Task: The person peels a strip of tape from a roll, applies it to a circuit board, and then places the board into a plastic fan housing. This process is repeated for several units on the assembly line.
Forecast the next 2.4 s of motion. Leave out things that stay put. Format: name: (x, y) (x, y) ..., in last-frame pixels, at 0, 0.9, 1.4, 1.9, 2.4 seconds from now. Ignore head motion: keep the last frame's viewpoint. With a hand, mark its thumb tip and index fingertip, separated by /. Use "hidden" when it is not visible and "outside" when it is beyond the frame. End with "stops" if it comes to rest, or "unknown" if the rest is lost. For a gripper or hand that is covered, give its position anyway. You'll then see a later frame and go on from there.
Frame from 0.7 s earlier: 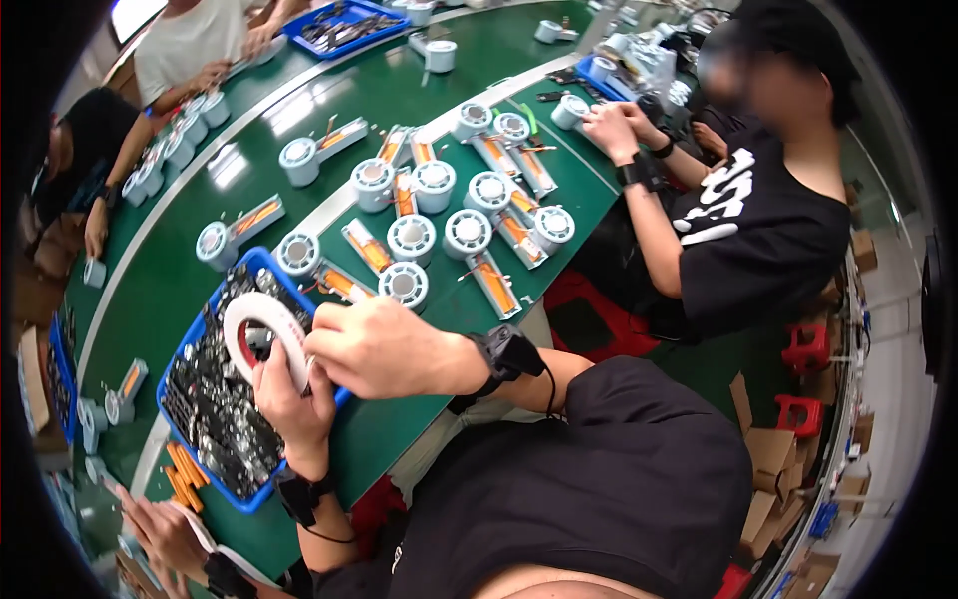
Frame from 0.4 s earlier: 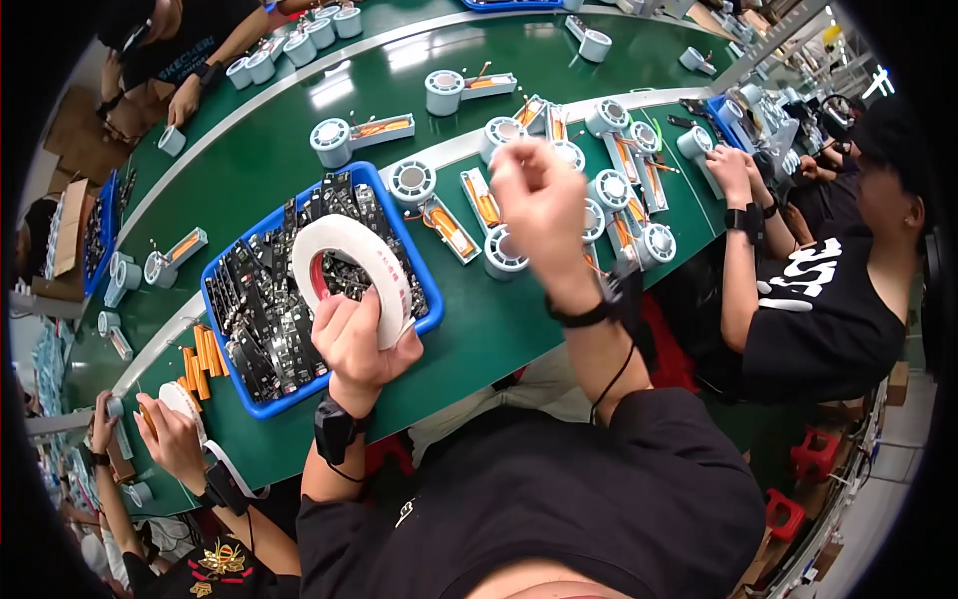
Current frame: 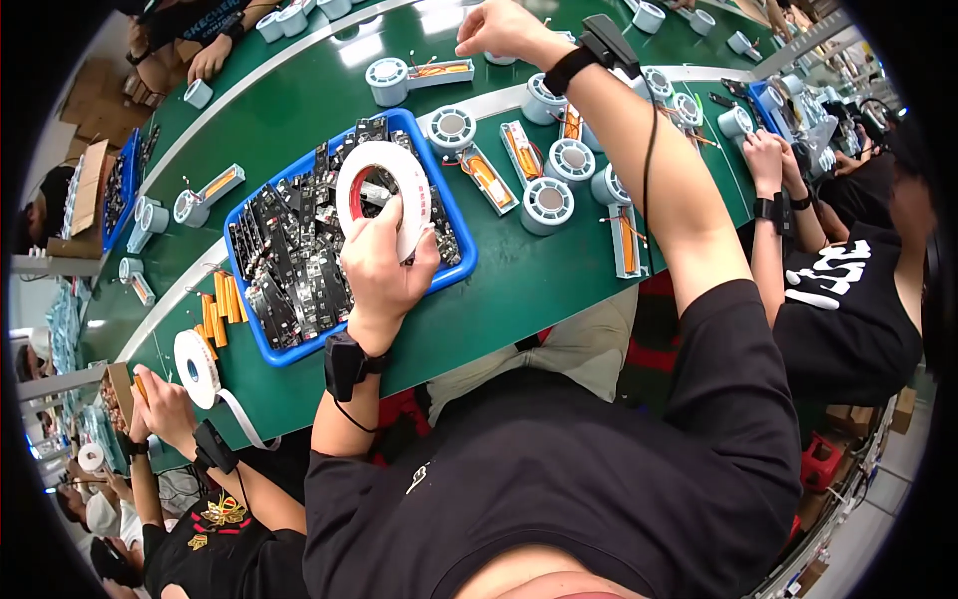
left hand: (429, 232)/(403, 196) (427, 234)/(406, 200) (435, 232)/(416, 199) (409, 240)/(394, 210) (416, 235)/(400, 204)
right hand: (462, 49)/(459, 35) (477, 52)/(481, 46) (527, 36)/(525, 9) (508, 54)/(530, 53) (517, 41)/(525, 37)

